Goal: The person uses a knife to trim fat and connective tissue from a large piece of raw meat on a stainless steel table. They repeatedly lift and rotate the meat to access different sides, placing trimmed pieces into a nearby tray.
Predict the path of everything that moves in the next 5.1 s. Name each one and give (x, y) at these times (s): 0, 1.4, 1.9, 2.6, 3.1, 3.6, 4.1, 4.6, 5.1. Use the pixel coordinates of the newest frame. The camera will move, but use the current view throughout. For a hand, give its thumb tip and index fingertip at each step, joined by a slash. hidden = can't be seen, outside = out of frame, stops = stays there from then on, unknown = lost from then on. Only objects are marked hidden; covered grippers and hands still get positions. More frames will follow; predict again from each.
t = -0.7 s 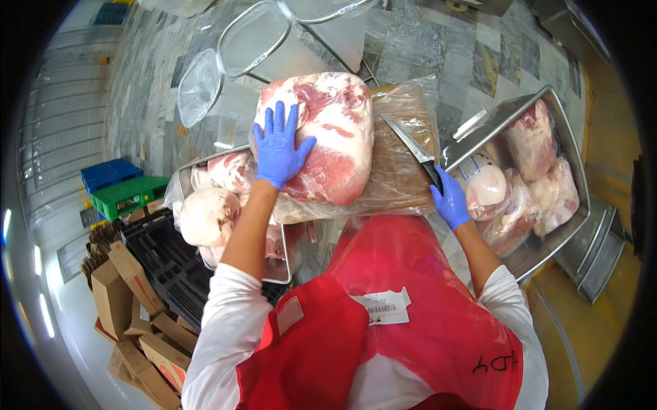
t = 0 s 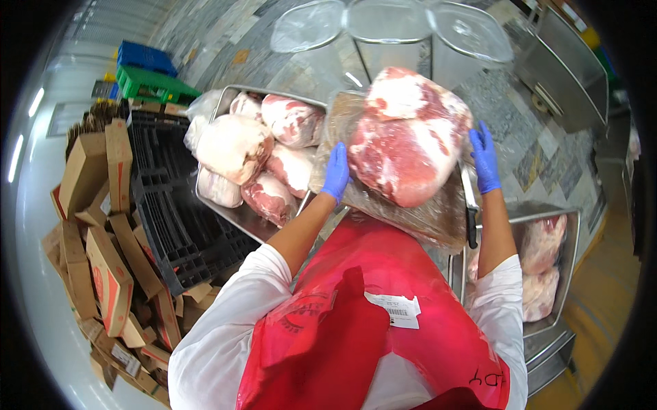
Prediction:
large raw pork leg: (409, 136) (433, 145) (352, 159) (276, 177) stops
black-handled knife: (470, 205) (470, 205) (470, 205) (470, 205) (470, 205) (471, 196) (441, 187) (474, 185) (471, 200)
plastic-covered brown cutting board: (395, 179) (395, 179) (395, 179) (395, 179) (395, 179) (404, 165) (412, 167) (445, 147) (438, 150)
left hand: (349, 146)/(349, 146) (349, 146)/(365, 143) (270, 202)/(289, 191) (235, 286)/(248, 280) (251, 216)/(266, 214) (338, 183)/(320, 164) (350, 161)/(336, 143) (379, 131)/(363, 110) (272, 294)/(270, 296)
right hand: (473, 133)/(478, 126) (478, 114)/(465, 108) (381, 82)/(351, 105) (400, 258)/(413, 246) (423, 251)/(437, 241) (465, 229)/(480, 225) (438, 225)/(455, 214) (462, 216)/(480, 207) (497, 86)/(508, 76)

